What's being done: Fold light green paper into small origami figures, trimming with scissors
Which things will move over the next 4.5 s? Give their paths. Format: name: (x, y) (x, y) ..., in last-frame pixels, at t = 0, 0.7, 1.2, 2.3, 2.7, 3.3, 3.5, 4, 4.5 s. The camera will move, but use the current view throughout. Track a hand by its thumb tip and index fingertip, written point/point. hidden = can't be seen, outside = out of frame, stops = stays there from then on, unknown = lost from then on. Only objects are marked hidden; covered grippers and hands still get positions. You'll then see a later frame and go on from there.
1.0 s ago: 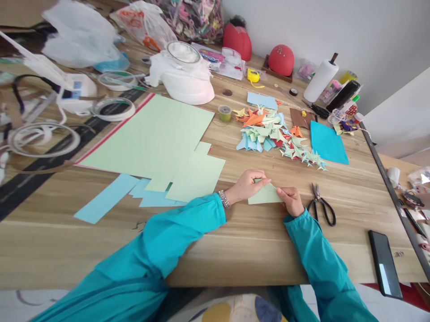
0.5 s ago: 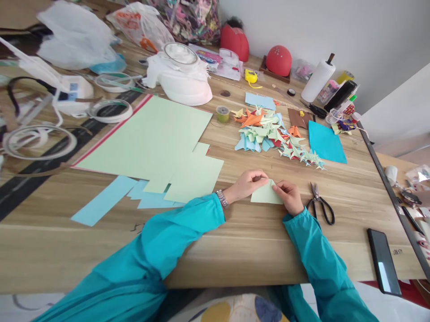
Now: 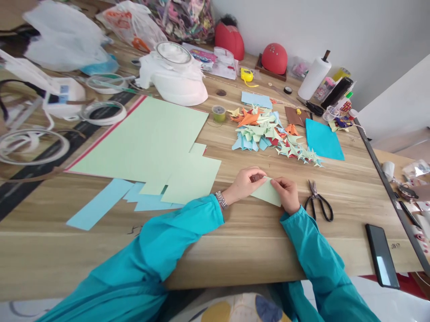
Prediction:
left hand: (267, 180)/(267, 180) (270, 185)/(268, 182) (271, 184)/(266, 189) (270, 182)/(264, 189) stops

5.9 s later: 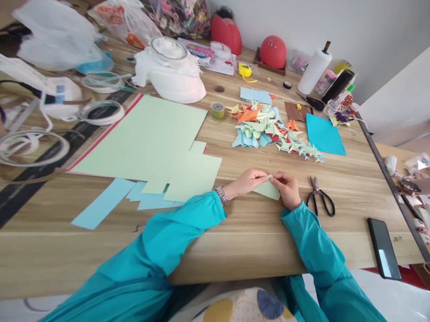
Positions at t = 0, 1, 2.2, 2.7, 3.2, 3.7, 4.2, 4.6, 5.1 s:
small folded light green paper: (268, 189) (270, 191) (270, 191) (273, 189) (272, 190) (268, 195) (271, 195) (271, 193) (266, 200)
left hand: (271, 178)/(265, 186) (273, 182)/(261, 188) (271, 180)/(261, 187) (269, 183)/(264, 187) (265, 184)/(261, 188) (256, 189)/(252, 198) (259, 192)/(252, 198) (255, 184)/(253, 192) (264, 190)/(258, 198)
right hand: (270, 179)/(270, 179) (269, 180)/(271, 182) (272, 177)/(273, 182) (274, 177)/(276, 182) (274, 177)/(275, 181) (272, 181)/(274, 184) (272, 183)/(274, 184) (275, 182)/(277, 184) (268, 186)/(269, 189)

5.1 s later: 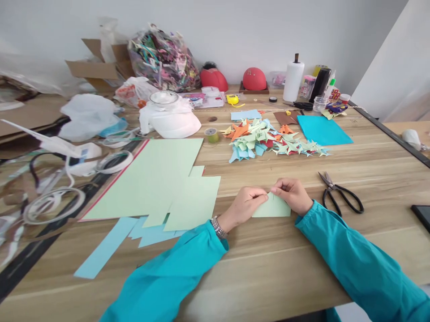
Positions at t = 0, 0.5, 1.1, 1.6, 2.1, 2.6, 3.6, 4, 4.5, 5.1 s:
small folded light green paper: (273, 207) (276, 197) (272, 210) (273, 207) (274, 202) (277, 198) (271, 199) (270, 199) (272, 199) (275, 194)
left hand: (267, 196)/(264, 207) (261, 193)/(259, 204) (270, 197)/(266, 209) (267, 196)/(266, 206) (265, 195)/(264, 204) (258, 192)/(259, 199) (269, 195)/(262, 203) (270, 195)/(264, 203) (267, 198)/(261, 204) (260, 193)/(259, 197)
right hand: (270, 190)/(275, 194) (277, 181)/(281, 185) (266, 194)/(271, 199) (269, 191)/(275, 196) (272, 187)/(277, 192) (277, 182)/(282, 188) (270, 189)/(274, 198) (268, 193)/(271, 197) (268, 193)/(273, 198) (275, 185)/(279, 190)

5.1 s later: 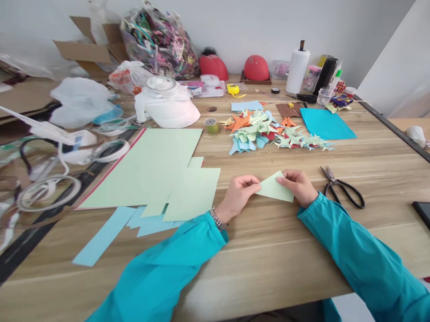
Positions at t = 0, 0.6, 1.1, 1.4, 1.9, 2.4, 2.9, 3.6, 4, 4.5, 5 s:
small folded light green paper: (275, 187) (276, 190) (268, 205) (266, 201) (267, 203) (266, 199) (265, 194) (265, 200) (265, 196) (269, 192) (270, 193)
left hand: (261, 186)/(259, 190) (265, 185)/(260, 193) (271, 187)/(265, 197) (269, 184)/(264, 194) (272, 187)/(264, 197) (272, 187)/(265, 193) (269, 183)/(266, 188) (269, 183)/(260, 194) (268, 180)/(259, 191) (268, 182)/(263, 188) (272, 188)/(266, 188)
right hand: (276, 179)/(280, 184) (275, 181)/(279, 186) (264, 197)/(275, 199) (268, 189)/(273, 198) (267, 193)/(275, 200) (266, 191)/(274, 196) (272, 182)/(278, 191) (270, 185)/(280, 195) (274, 180)/(279, 192) (277, 175)/(280, 187) (276, 176)/(281, 187)

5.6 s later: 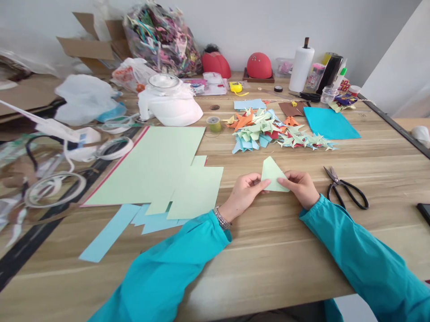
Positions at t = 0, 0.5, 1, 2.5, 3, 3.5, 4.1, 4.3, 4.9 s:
left hand: (273, 182)/(270, 187) (275, 184)/(273, 187) (277, 190)/(275, 196) (275, 185)/(267, 195) (273, 183)/(263, 197) (262, 172)/(262, 193) (274, 185)/(266, 197) (275, 187)/(270, 193) (267, 176)/(268, 181)
right hand: (277, 181)/(279, 186) (274, 190)/(274, 184) (273, 190)/(279, 192) (272, 188)/(275, 193) (270, 192)/(274, 200) (272, 193)/(276, 201) (272, 190)/(275, 200) (274, 188)/(276, 196) (275, 184)/(279, 190)

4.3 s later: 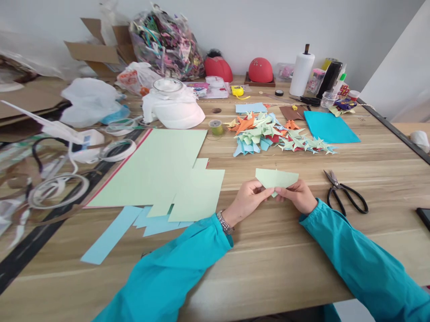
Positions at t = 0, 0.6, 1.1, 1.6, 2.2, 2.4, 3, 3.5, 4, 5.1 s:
small folded light green paper: (276, 180) (277, 173) (278, 196) (272, 196) (272, 198) (271, 198) (271, 199) (273, 204) (273, 202) (270, 200)
left hand: (276, 190)/(271, 196) (269, 179)/(269, 184) (274, 185)/(277, 184) (273, 185)/(276, 181) (276, 191)/(278, 185) (276, 190)/(277, 188) (276, 191)/(277, 189) (278, 194)/(277, 192) (275, 188)/(276, 189) (275, 184)/(273, 189)
right hand: (275, 191)/(277, 200) (276, 188)/(280, 193) (277, 187)/(280, 184) (275, 187)/(276, 188) (275, 189)/(277, 196) (275, 189)/(275, 196) (275, 190)/(275, 198) (275, 191)/(275, 197) (276, 189)/(274, 193) (272, 193)/(272, 194)

